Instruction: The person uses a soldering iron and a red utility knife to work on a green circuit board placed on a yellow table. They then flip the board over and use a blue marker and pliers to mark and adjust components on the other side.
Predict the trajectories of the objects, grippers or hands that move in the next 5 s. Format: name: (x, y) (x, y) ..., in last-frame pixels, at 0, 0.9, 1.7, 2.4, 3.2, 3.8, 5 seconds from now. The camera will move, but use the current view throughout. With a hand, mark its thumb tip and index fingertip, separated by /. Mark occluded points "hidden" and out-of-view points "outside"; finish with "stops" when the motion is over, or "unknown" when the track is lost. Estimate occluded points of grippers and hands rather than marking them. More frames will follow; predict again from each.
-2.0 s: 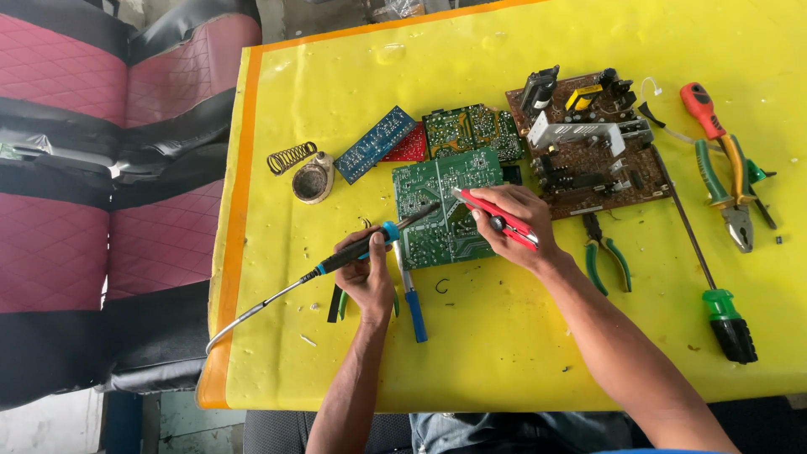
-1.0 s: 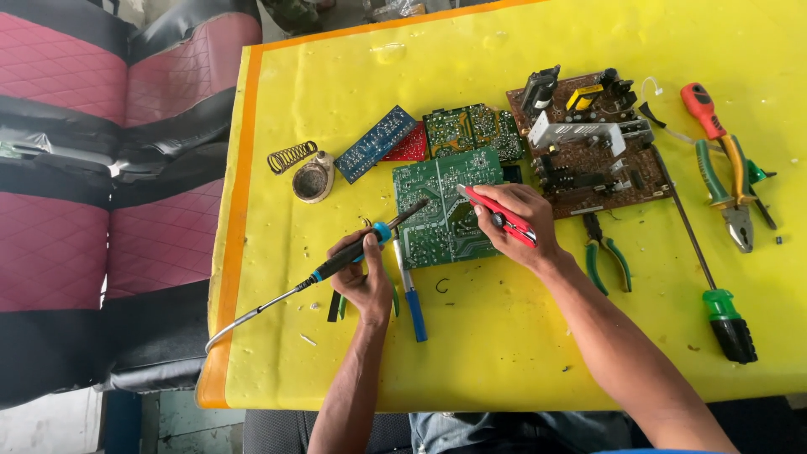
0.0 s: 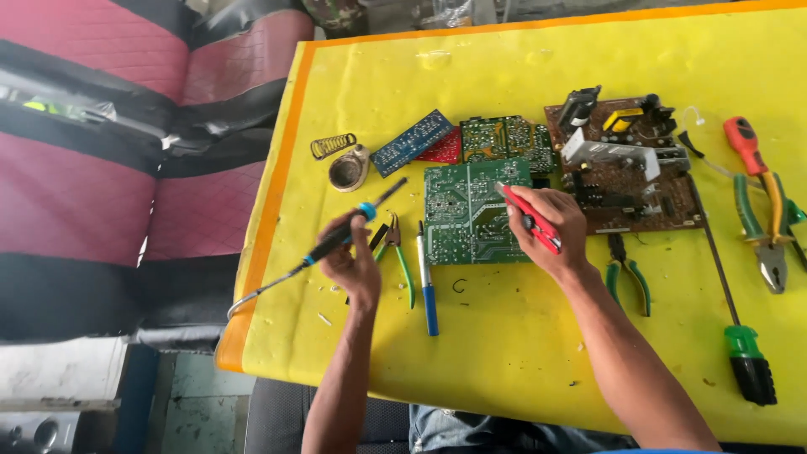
black and blue soldering iron: (343, 232) (247, 209) (272, 168) (298, 172) (294, 179) stops
red utility knife: (531, 217) (535, 216) (535, 212) (546, 209) (558, 209) (564, 211) (754, 248)
left hand: (358, 217)/(347, 215) (258, 192)/(249, 195) (292, 158)/(281, 158) (334, 154)/(314, 153) (331, 157)/(309, 161) (350, 173)/(297, 175) (466, 250)/(453, 227)
right hand: (510, 207)/(510, 192) (510, 204)/(511, 189) (511, 205)/(511, 189) (515, 203)/(516, 188) (517, 203)/(517, 188) (518, 203)/(520, 189) (772, 242)/(717, 230)

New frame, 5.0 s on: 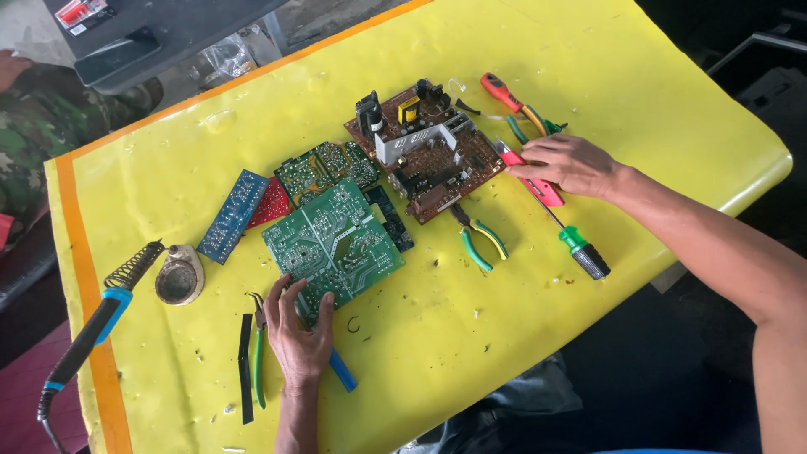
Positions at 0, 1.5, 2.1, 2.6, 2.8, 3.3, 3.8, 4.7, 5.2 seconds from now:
large green circuit board: (333, 250) (327, 250) (338, 242) (435, 139) (445, 134) (440, 142) stops
dark blue circuit board with yellow transformer: (390, 222) (390, 222) (390, 222) (390, 222) (390, 222) (390, 222) (350, 256) (372, 273) (370, 269)
blue and white marker: (335, 362) (335, 362) (335, 362) (335, 362) (335, 362) (335, 362) (335, 362) (298, 361) (284, 355)
left hand: (329, 297)/(306, 283) (318, 295)/(277, 276) (292, 298)/(270, 277) (322, 290)/(303, 274) (327, 273)/(308, 268) (321, 268)/(305, 263) (321, 284)/(293, 276) (340, 365)/(317, 379) (329, 360)/(318, 367)
right hand: (546, 160)/(510, 169) (370, 251)/(363, 219) (380, 234)/(376, 208) (481, 140)/(477, 114) (485, 133)/(481, 108) (481, 140)/(484, 115) (384, 295)/(360, 268) (406, 302)/(381, 280) (407, 293)/(386, 270)

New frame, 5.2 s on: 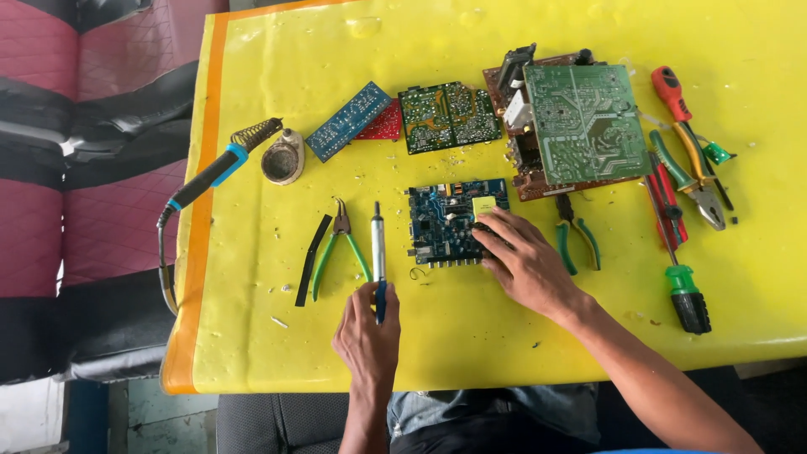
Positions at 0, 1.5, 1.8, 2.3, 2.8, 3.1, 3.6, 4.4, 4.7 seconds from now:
blue and white marker: (378, 262) (415, 239) (438, 234) (427, 241) (423, 244) (427, 243) (426, 247) (407, 247) (406, 246)
small pliers with green and yellow handles: (574, 230) (574, 230) (574, 230) (574, 230) (574, 230) (574, 230) (581, 237) (554, 240) (544, 230)
left hand: (391, 287)/(379, 289) (406, 241)/(395, 229) (424, 239)/(412, 228) (423, 241)/(410, 229) (426, 240)/(414, 225) stops
right hand: (486, 259)/(476, 229) (539, 241)/(538, 218) (698, 235)/(702, 217) (667, 227)/(680, 218) (670, 225)/(682, 216) (667, 226)/(676, 216) (566, 257)/(602, 242) (548, 258)/(568, 220) (544, 245)/(565, 201)

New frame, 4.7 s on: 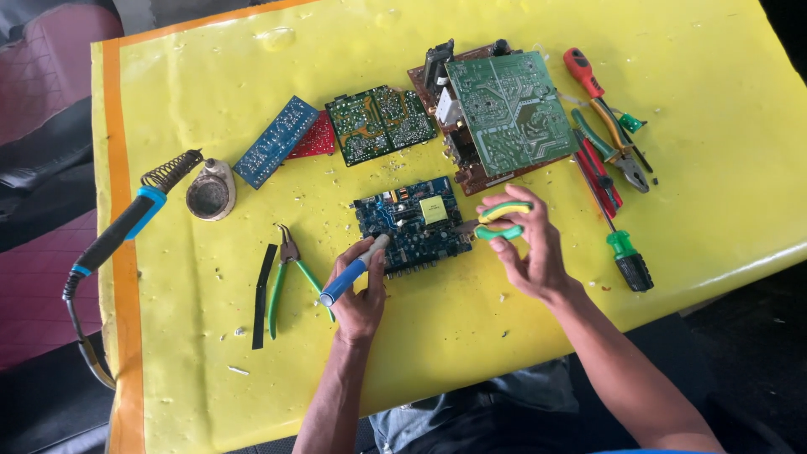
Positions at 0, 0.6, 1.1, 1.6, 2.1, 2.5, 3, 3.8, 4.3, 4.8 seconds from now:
small pliers with green and yellow handles: (493, 222) (496, 220) (496, 230) (492, 226) (493, 227) (492, 228) (493, 230) (471, 224) stops
right hand: (495, 237)/(507, 190) (480, 238)/(506, 191) (475, 246)/(501, 197) (472, 242)/(500, 187) (471, 245)/(515, 181) (471, 245)/(513, 182) (473, 243)/(496, 205) (453, 239)/(471, 198) (450, 244)/(470, 202) (451, 249)/(472, 205)

